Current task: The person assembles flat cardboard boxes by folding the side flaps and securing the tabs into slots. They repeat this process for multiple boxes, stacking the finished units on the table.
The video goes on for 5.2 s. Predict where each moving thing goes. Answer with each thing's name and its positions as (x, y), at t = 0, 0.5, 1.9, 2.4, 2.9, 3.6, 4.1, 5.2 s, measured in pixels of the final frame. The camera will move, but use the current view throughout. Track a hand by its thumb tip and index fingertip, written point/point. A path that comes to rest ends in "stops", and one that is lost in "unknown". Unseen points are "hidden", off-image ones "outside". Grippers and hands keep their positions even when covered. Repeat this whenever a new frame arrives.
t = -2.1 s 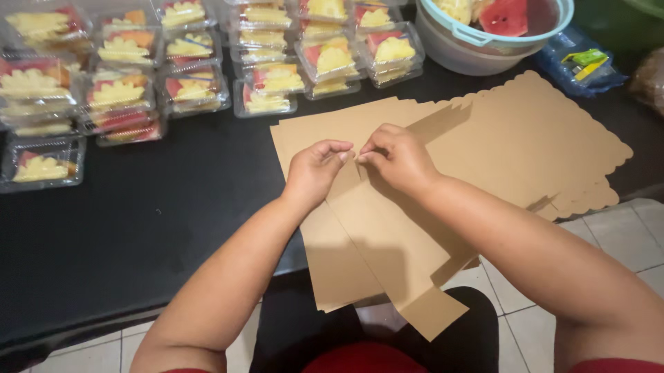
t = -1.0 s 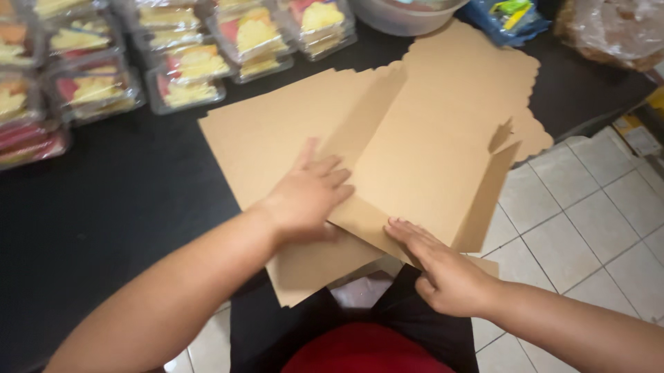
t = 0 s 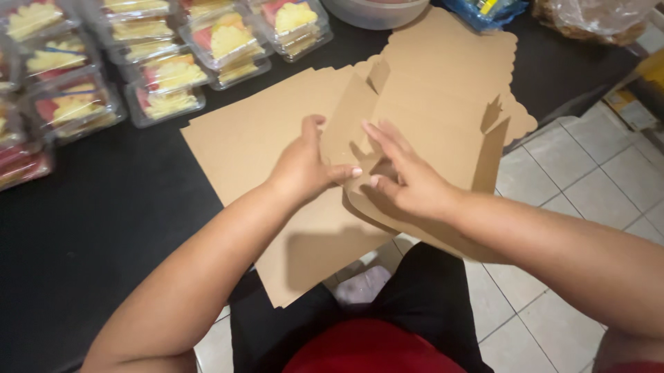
brown cardboard box with scalloped lid: (434, 130) (427, 124) (366, 161) (396, 158) (399, 174) (438, 186) (438, 190) (455, 191)
left hand: (355, 173)/(322, 122) (329, 147)/(329, 140) (221, 121)/(231, 102) (262, 61)/(268, 39) (279, 33)/(278, 6) (358, 98)/(352, 93) (405, 95)/(393, 91) (437, 90)/(421, 92)
right hand: (372, 181)/(366, 126) (338, 144)/(342, 139) (331, 113)/(327, 101) (332, 52)/(302, 28) (345, 19)/outside (391, 61)/(404, 55) (433, 57)/(443, 57) (458, 65)/(477, 61)

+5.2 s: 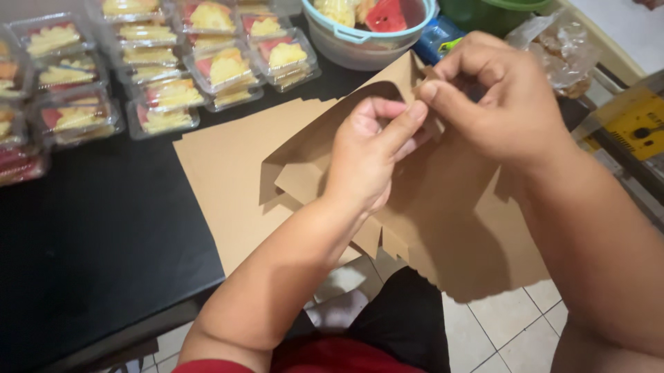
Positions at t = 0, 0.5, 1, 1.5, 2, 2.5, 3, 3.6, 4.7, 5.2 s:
brown cardboard box with scalloped lid: (431, 192) (439, 186) (438, 174) (426, 191) (419, 195) (418, 172) (406, 177) (424, 172) stops
left hand: (415, 109)/(403, 112) (423, 110)/(413, 110) (410, 104)/(413, 89) (403, 96)/(405, 90) (399, 85)/(401, 76) (353, 167)/(355, 115) (335, 179)/(319, 146) (310, 148)/(298, 150) (322, 163)/(320, 163) (321, 173)/(317, 149)
right hand: (430, 91)/(444, 89) (434, 96)/(439, 92) (440, 95)/(442, 88) (425, 93)/(419, 76) (415, 96)/(408, 72) (441, 45)/(445, 35) (376, 81)/(378, 65) (355, 187)/(351, 177) (348, 189)/(353, 167) (346, 185)/(345, 168)

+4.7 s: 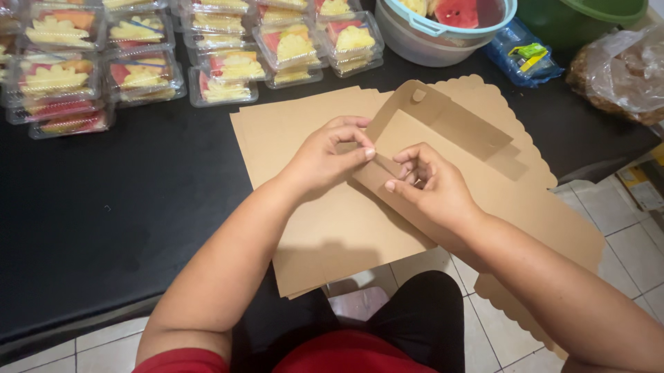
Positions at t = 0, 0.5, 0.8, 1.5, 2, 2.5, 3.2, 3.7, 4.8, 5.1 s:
brown cardboard box with scalloped lid: (472, 186) (473, 183) (474, 182) (473, 181) (478, 181) (464, 171) (562, 176) (493, 165) (460, 171) (466, 167)
left hand: (369, 156)/(366, 155) (365, 166)/(366, 140) (366, 156)/(370, 152) (340, 139)/(341, 123) (360, 162)/(371, 150) (384, 171)/(380, 161) (442, 200)/(441, 186) (476, 290)/(505, 268) (458, 252)/(448, 247) (468, 263)/(453, 251)
right hand: (389, 186)/(398, 165) (388, 182)/(389, 164) (380, 207)/(393, 183) (392, 190)/(388, 183) (396, 184)/(389, 159) (441, 206)/(430, 176) (583, 256)/(594, 244) (515, 273)/(506, 243) (466, 279)/(457, 274) (474, 275)/(463, 269)

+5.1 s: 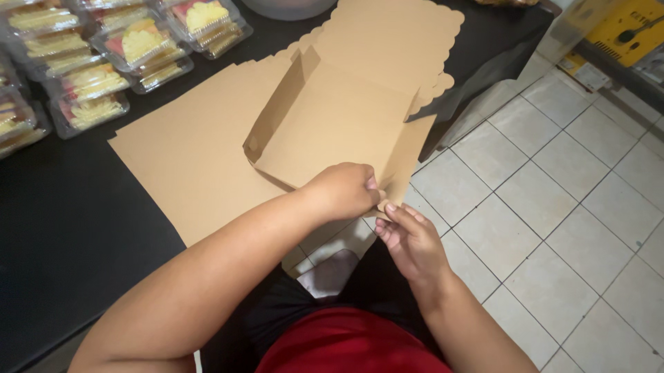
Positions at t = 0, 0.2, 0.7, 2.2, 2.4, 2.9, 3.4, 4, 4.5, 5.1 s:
brown cardboard box with scalloped lid: (351, 104) (347, 102) (352, 98) (351, 97) (357, 96) (367, 105) (371, 110) (382, 119) (380, 136) (329, 105)
left hand: (379, 197)/(367, 191) (383, 195)/(369, 195) (394, 190)/(376, 193) (380, 194)/(381, 192) (388, 198)/(384, 205) (415, 196)/(411, 176) (418, 201)/(424, 163) (332, 91)/(337, 89) (333, 90)/(334, 88) (258, 56)/(263, 29)
right hand: (393, 206)/(383, 204) (391, 199)/(385, 198) (395, 193)/(390, 195) (399, 196)/(398, 198) (418, 194)/(399, 198) (422, 188)/(415, 192) (426, 199)/(419, 205) (445, 187)/(424, 179) (427, 118)/(412, 119) (429, 46)/(425, 38)

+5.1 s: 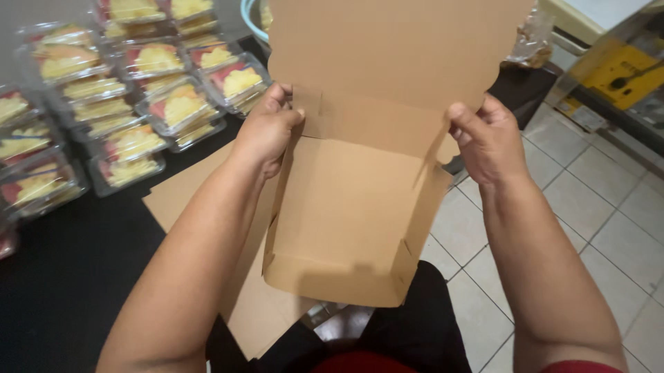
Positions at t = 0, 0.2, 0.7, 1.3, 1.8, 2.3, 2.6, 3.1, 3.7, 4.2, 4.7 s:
brown cardboard box with scalloped lid: (365, 155) (345, 157) (340, 183) (340, 188) (322, 179) (318, 185) (318, 186) (314, 188) stops
left hand: (301, 115)/(306, 93) (286, 131)/(290, 104) (295, 132)/(295, 125) (312, 141)/(287, 129) (363, 171)/(362, 174) (371, 195)/(369, 197) (374, 199)/(373, 199) (372, 204)/(365, 206) stops
right hand: (456, 105)/(450, 98) (437, 107)/(423, 102) (407, 135)/(397, 134) (395, 161)/(382, 154) (380, 200)/(393, 166) (394, 200)/(388, 200) (391, 198)/(382, 198) (387, 194)/(383, 196) (386, 193)/(380, 193) stops

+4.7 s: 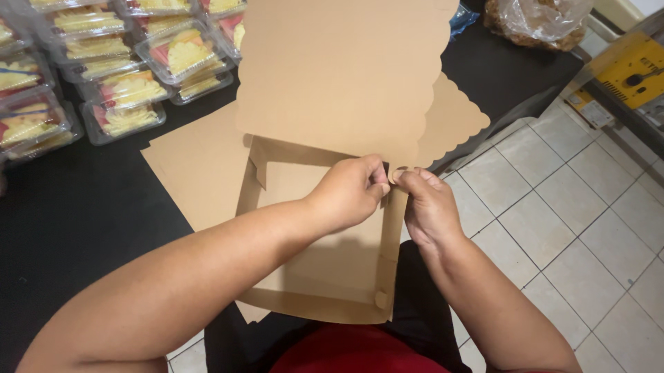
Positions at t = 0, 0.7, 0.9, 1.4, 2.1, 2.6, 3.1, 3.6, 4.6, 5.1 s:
left hand: (386, 187)/(377, 186) (378, 176)/(381, 178) (378, 180)/(381, 180) (389, 175)/(380, 181) (389, 176)/(376, 180) (382, 174)/(375, 178) (375, 179)/(376, 175) (374, 170)/(380, 180) (379, 169)/(381, 166) (378, 175)/(374, 177)

